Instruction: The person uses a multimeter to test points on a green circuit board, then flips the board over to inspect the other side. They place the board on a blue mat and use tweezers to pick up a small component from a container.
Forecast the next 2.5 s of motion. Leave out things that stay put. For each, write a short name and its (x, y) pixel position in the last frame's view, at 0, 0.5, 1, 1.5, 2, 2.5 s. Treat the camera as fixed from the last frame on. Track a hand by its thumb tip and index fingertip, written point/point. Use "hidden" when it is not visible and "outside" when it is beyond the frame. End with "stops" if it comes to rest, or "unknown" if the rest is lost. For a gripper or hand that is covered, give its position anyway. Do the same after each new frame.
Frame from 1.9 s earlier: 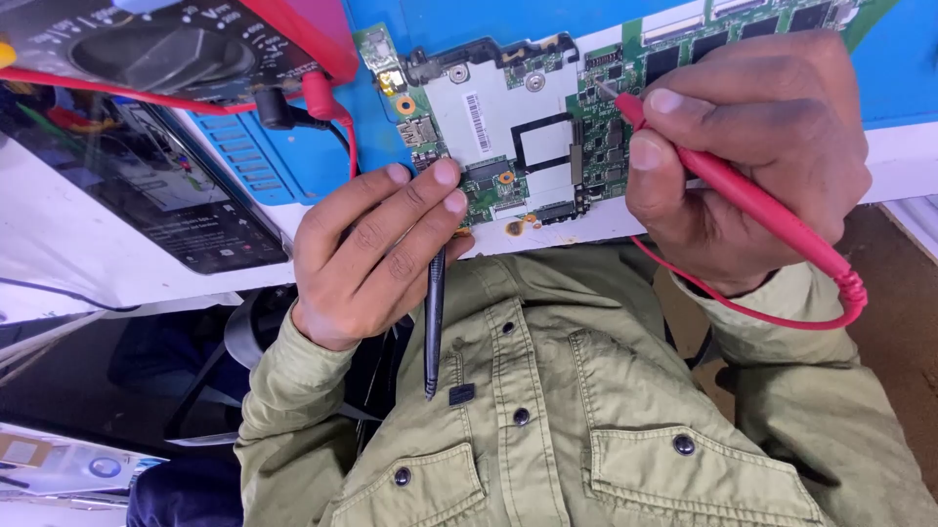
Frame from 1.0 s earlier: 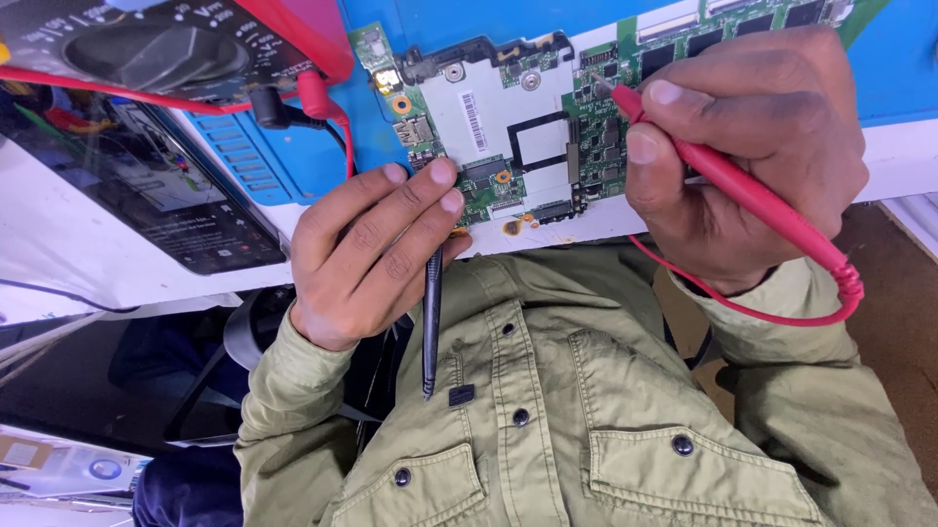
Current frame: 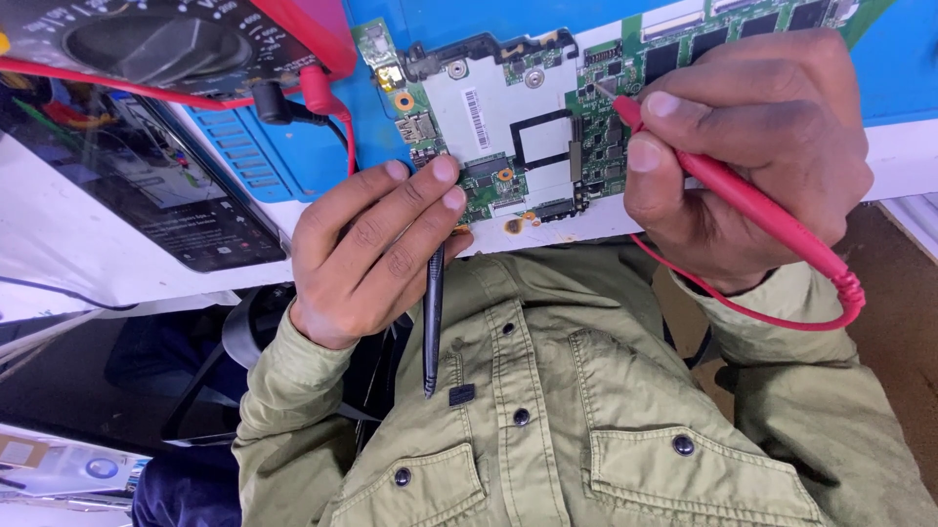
red multimeter probe: (737, 192) (741, 191) (733, 192) (729, 192) (730, 192) (645, 340)
black multimeter probe: (434, 291) (434, 291) (434, 291) (433, 290) (431, 294) (422, 307)
left hand: (465, 234)/(456, 191) (466, 234)/(457, 193) (466, 235)/(455, 190) (465, 234)/(457, 189) (464, 241)/(454, 191) (453, 279)/(453, 246)
right hand: (648, 140)/(665, 111) (653, 138)/(665, 111) (643, 148)/(662, 111) (637, 145)/(657, 112) (640, 142)/(662, 108) (598, 333)/(569, 269)

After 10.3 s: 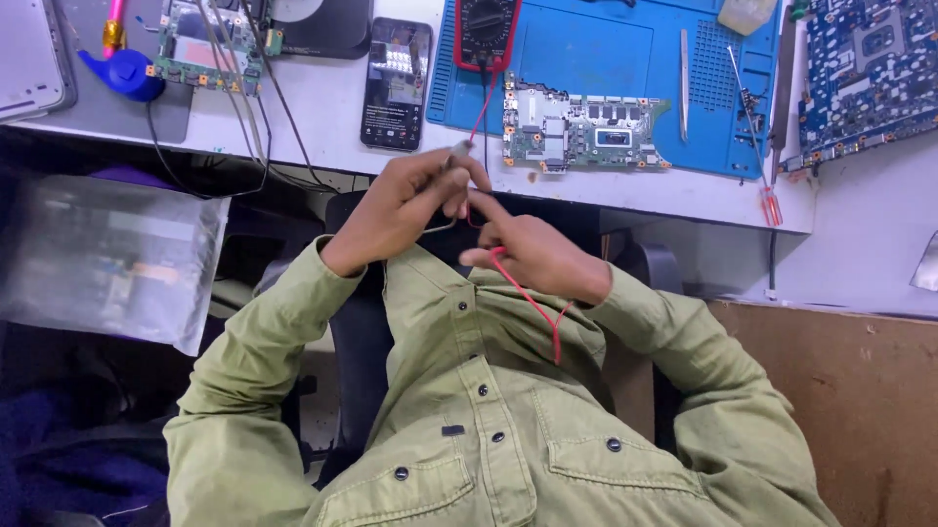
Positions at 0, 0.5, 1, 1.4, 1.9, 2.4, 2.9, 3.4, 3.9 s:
green circuit board: (580, 129) (580, 129) (571, 125) (567, 149) (561, 166) (556, 177) (553, 175) (541, 174) (522, 166)
black multimeter probe: (573, 298) (563, 285) (554, 278) hidden hidden hidden hidden hidden hidden
grey braided USB cable: (443, 224) (473, 148) (470, 169) (465, 178) (475, 181) (464, 176) (454, 172) (445, 169) (432, 159)
left hand: (467, 172)/(489, 183) (458, 138)/(465, 171) (466, 176)/(477, 164) (467, 169)/(475, 171) (471, 171)/(482, 172) (473, 175)/(474, 171) (474, 177)/(467, 165) (476, 173)/(464, 167) (456, 158)/(444, 166)
right hand: (465, 261)/(459, 195) (575, 294)/(533, 252) (567, 172)/(558, 82) (551, 195)/(560, 103) (533, 210)/(553, 123) (547, 212)/(550, 135) (541, 212)/(543, 141) (526, 216)/(551, 137) (531, 227)/(547, 141)

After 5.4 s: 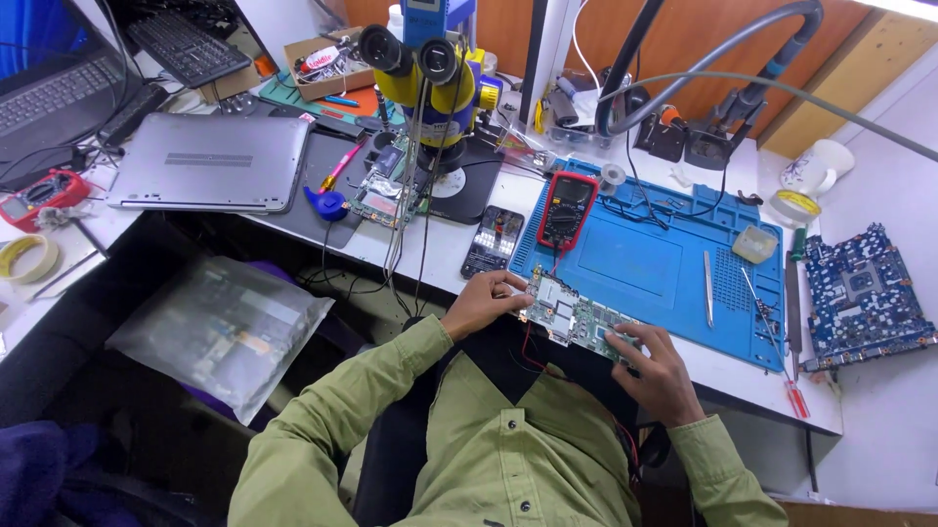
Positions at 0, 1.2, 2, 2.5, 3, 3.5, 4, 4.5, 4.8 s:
left hand: (534, 302)/(528, 289) (529, 297)/(532, 293) (535, 316)/(535, 291) (534, 319)/(535, 293) (536, 320)/(534, 295) (536, 321)/(534, 295) (532, 311)/(533, 291) (530, 312)/(534, 286) (525, 309)/(537, 290)
right hand: (617, 360)/(605, 337) (623, 357)/(612, 335) (627, 357)/(617, 334) stops

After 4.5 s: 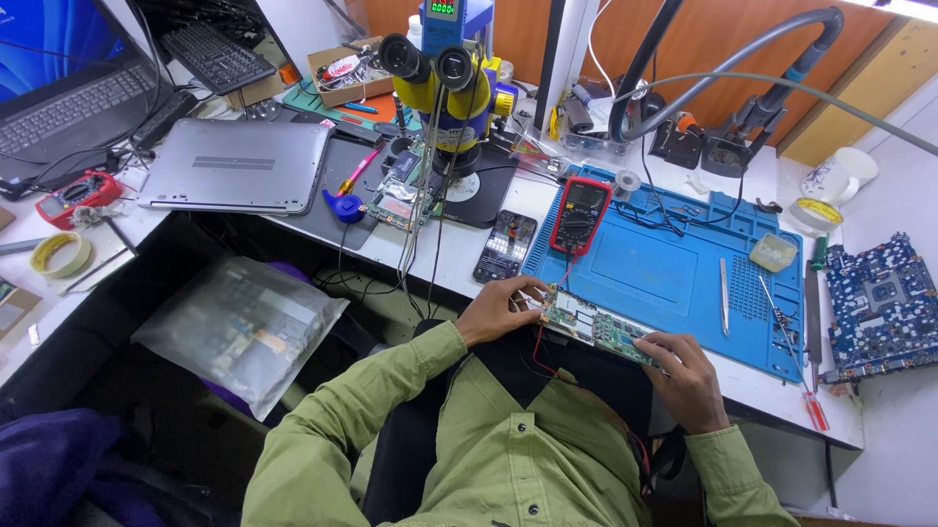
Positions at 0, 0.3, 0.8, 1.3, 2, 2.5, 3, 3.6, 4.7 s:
green circuit board: (602, 326) (601, 326) (601, 327) (605, 324) (618, 320) (617, 313) (621, 315) (614, 319) (617, 322)
left hand: (543, 316)/(547, 290) (538, 313)/(550, 294) (538, 314)/(555, 293) (546, 320)/(560, 290) (544, 305)/(564, 293) (551, 316)/(561, 292) (547, 319)/(549, 264) (548, 306)/(543, 284) (551, 314)/(551, 295)
right hand: (642, 358)/(636, 344) (643, 358)/(635, 344) (644, 358)/(633, 341) (649, 356)/(635, 339) (656, 342)/(673, 309) (654, 351)/(700, 308) (662, 349)/(672, 333) (652, 341)/(663, 332) (647, 340)/(673, 357)

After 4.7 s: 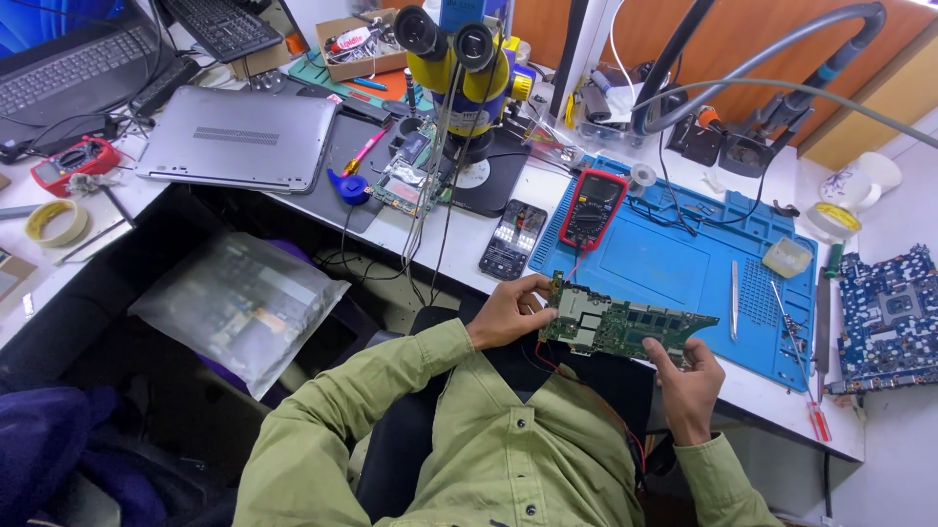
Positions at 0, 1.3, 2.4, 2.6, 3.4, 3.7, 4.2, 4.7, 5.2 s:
right hand: (651, 344)/(676, 361) (647, 344)/(680, 366) (645, 344)/(685, 367) (645, 345)/(684, 367) (645, 346)/(676, 367) (649, 351)/(670, 348) (649, 353)/(668, 349) (648, 352)/(669, 353) (639, 340)/(661, 345)

